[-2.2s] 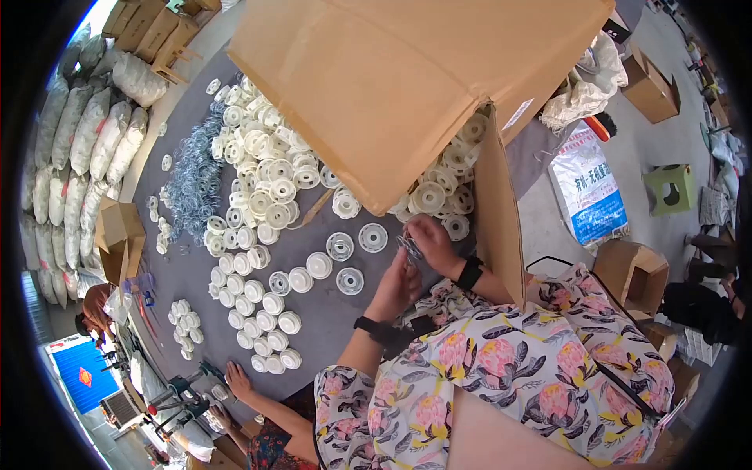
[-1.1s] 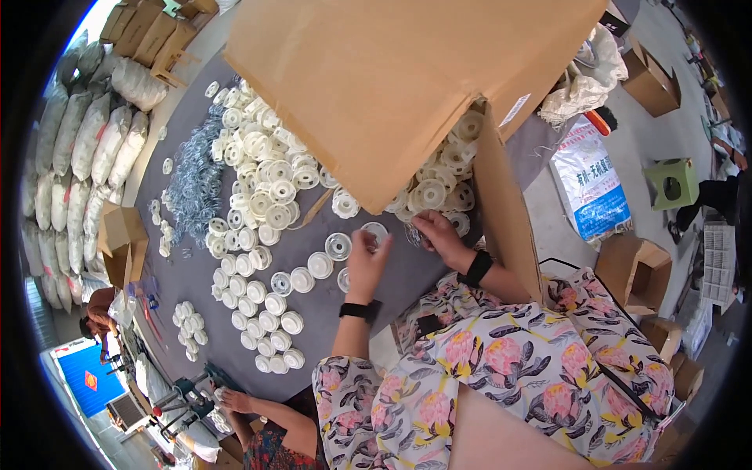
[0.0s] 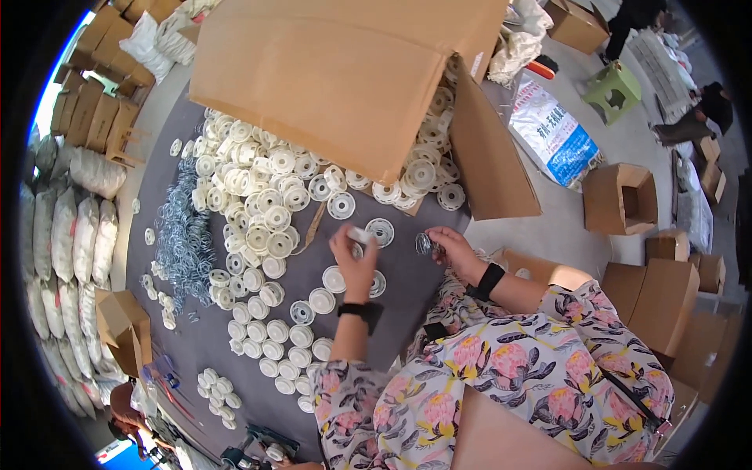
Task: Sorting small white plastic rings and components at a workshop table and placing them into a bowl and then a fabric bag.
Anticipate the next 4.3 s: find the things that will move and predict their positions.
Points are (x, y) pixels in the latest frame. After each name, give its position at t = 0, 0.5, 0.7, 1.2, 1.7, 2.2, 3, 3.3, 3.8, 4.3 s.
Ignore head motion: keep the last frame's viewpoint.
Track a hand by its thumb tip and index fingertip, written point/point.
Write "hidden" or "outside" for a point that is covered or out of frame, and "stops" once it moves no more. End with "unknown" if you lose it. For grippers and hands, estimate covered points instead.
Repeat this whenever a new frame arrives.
bunch of metal springs: (424, 244) (411, 281) (415, 283) (421, 277) (448, 237) (434, 266) (387, 271) (388, 276) (401, 256) (415, 237)
white plastic disc: (360, 237) (396, 273) stops
white plastic disc: (341, 206) (341, 206) (341, 206) (341, 206) (341, 206) (341, 206) (341, 206) (341, 206) (341, 206) (356, 242)
left hand: (378, 241)/(357, 228) (415, 285)/(405, 283) (405, 282)/(414, 294) (402, 268)/(411, 279) (380, 264)/(393, 285) (378, 242)/(363, 241) (398, 280)/(385, 256) (391, 286)/(384, 268) (386, 260)/(390, 263) (358, 247)/(347, 240)
right hand: (432, 233)/(428, 234) (417, 267)/(414, 270) (415, 282)/(415, 273) (430, 284)/(430, 265) (443, 242)/(446, 233) (435, 251)/(430, 254) (393, 261)/(390, 262) (396, 268)/(389, 268) (403, 263)/(396, 244) (409, 244)/(409, 227)

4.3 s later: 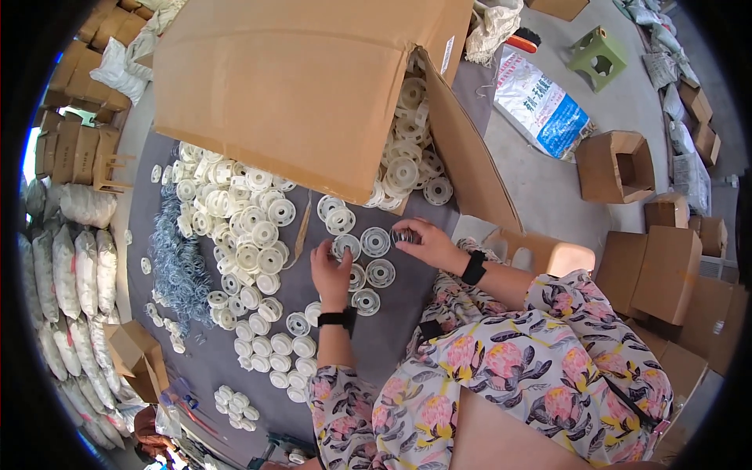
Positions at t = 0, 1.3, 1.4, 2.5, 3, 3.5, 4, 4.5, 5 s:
bunch of metal springs: (405, 236) (419, 257) (418, 257) (439, 230) (359, 283) (406, 241) (418, 234) (411, 240) (390, 242)
white plastic disc: (375, 242) (409, 262) (408, 262) (405, 271) stops
white plastic disc: (345, 248) (386, 240) stops
white plastic disc: (330, 209) (325, 213) (327, 220) (336, 220) (336, 220) (336, 220) (340, 236) (346, 258) (346, 258)
white plastic disc: hidden hidden hidden (283, 211) (283, 211) (283, 211) (283, 211) (291, 215) (329, 261)
left hand: (349, 252)/(337, 245) (339, 225)/(324, 209) (342, 229)/(328, 213) (205, 332)/(206, 336) (368, 292)/(347, 277) (321, 264)/(343, 273) (347, 247)/(335, 232) (306, 220)/(292, 204) (372, 256)/(357, 236)
right hand: (400, 244)/(398, 226) (415, 268)/(414, 247) (416, 267)/(415, 247) (433, 225)/(429, 224) (364, 266)/(360, 276) (404, 254)/(402, 234) (416, 236)/(415, 223) (411, 227)/(407, 233) (394, 232)/(386, 234)

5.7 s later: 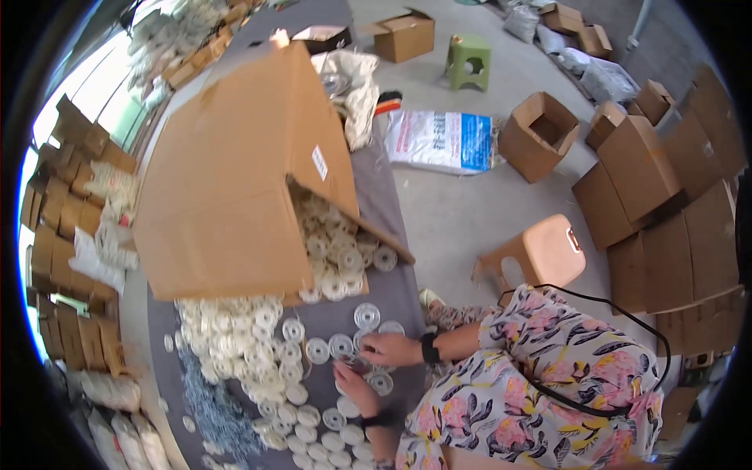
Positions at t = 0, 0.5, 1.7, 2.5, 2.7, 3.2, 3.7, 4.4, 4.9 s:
bunch of metal springs: (358, 362) (395, 334) (371, 314) (400, 319) (390, 326) (374, 319) (360, 349) (363, 309) (357, 317)
white plastic disc: (293, 330) (293, 330) (293, 330) (317, 336) (318, 341) (322, 351) (325, 358) stops
white plastic disc: hidden (287, 344) (287, 344) (287, 344) (287, 344) (287, 344) (287, 344) (317, 337) (308, 338)
left hand: (336, 358)/(343, 351) (343, 342)/(325, 336) (377, 330)/(366, 320) (338, 340)/(331, 338) (332, 329)/(315, 324) (331, 358)/(313, 347) (350, 355)/(352, 349) (310, 342)/(299, 341) (308, 353)/(293, 348)
right hand: (366, 350)/(368, 344) (387, 325)/(391, 326) (374, 296)/(373, 306) (390, 303)/(390, 312) (377, 311)/(380, 316) (368, 308)/(367, 312) (353, 340)/(352, 340) (358, 315)/(357, 306) (350, 310)/(350, 309)

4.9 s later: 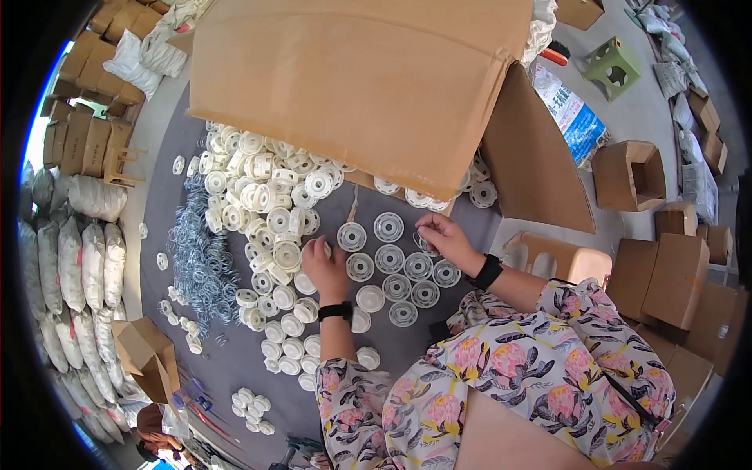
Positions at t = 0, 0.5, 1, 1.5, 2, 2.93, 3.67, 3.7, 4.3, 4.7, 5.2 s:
bunch of metal springs: (423, 241) (418, 268) (404, 293) (419, 281) (415, 269) (380, 289) (413, 267) (412, 268) (457, 255) (451, 284) (423, 324)
white plastic disc: hidden (336, 282) (339, 301) (338, 295) stops
white plastic disc: hidden hidden hidden hidden (288, 259) (288, 259) (290, 253) (290, 253) (433, 296) (396, 323) (405, 343)
left hand: (340, 251)/(327, 239) (348, 295)/(342, 287) (408, 305)/(396, 286) (333, 296)/(316, 287) (242, 307)/(236, 315) (391, 299)/(378, 289) (302, 262)/(286, 250) (303, 263)/(289, 250) (432, 307)/(423, 293) (404, 338)/(390, 323) (426, 336)/(411, 327)
right hand: (420, 230)/(419, 228) (413, 251)/(410, 258) (405, 281)/(402, 285) (414, 270)/(410, 275) (413, 253)/(407, 256) (379, 290)/(380, 283) (408, 253)/(402, 258) (408, 251)/(401, 257) (461, 234)/(450, 248) (446, 274)/(448, 283) (417, 312)/(416, 313)

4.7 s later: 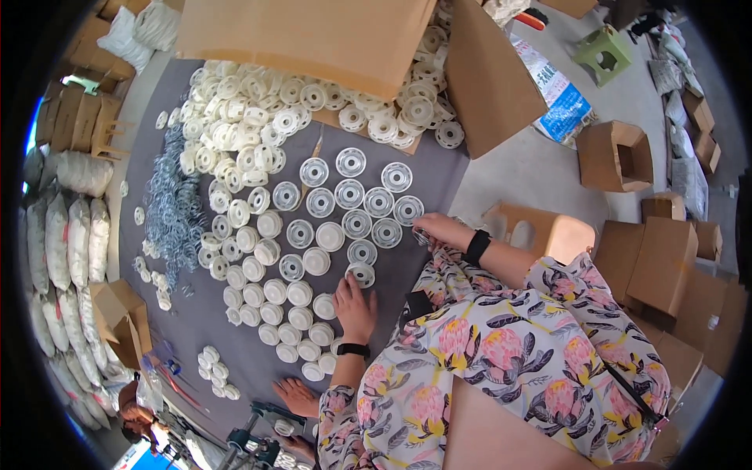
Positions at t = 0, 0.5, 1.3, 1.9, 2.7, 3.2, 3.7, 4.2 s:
bunch of metal springs: (421, 234) (387, 274) (386, 256) (403, 230) (377, 224) (350, 244) (356, 267) (364, 253)
white plastic disc: (360, 275) (367, 294) stops
white plastic disc: hidden hidden hidden hidden (237, 254) (265, 271) (263, 274) (261, 278)
left hand: (369, 293)/(354, 275) (390, 286)/(373, 276) (379, 293)/(360, 286) (282, 249)/(261, 237) (247, 256)/(226, 251) (294, 279)/(266, 274) (275, 270)/(259, 266) (205, 260)/(193, 265)
right hand: (414, 222)/(418, 234) (381, 260)/(381, 264) (390, 269)/(378, 251) (399, 239)/(395, 223) (375, 221)/(372, 219) (340, 235)/(341, 238) (338, 255)/(341, 257) (356, 236)/(357, 239)

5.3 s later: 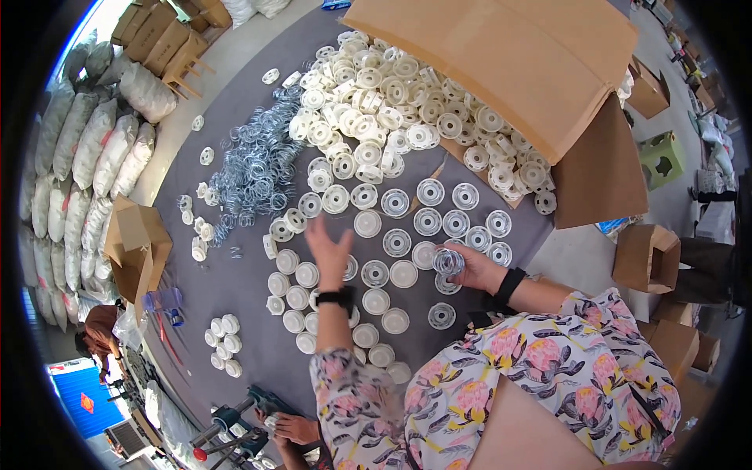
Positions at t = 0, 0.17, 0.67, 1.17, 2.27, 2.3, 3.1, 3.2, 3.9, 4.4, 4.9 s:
bunch of metal springs: (448, 262) (452, 264) (453, 256) (453, 261) (468, 243) (469, 243) (441, 256) (443, 260) (426, 256) (457, 225) (444, 246)
white plastic disc: (295, 220) (289, 225) (332, 231) stops
white plastic disc: (281, 229) (275, 234) (321, 248) (318, 254) stops
white plastic disc: (269, 246) (269, 246) (269, 246) (277, 239) (296, 240) stops
left hand: (346, 236)/(323, 216) (306, 228)/(289, 213) (333, 250)/(322, 239) (298, 241)/(287, 236) (353, 259)/(346, 254) (345, 259)/(335, 253) (406, 267)/(403, 253) (380, 260)/(376, 249) (420, 264)/(409, 240) (334, 255)/(329, 254) (372, 247)/(358, 227)
right hand: (446, 245)/(435, 251) (456, 244)/(444, 249) (455, 238)/(444, 246) (462, 243)/(448, 247) (466, 228)/(462, 230) (467, 228)/(462, 230) (433, 262)/(433, 252) (434, 268)/(434, 255) (438, 245)/(426, 242) (454, 235)/(453, 213) (439, 247)/(435, 239)

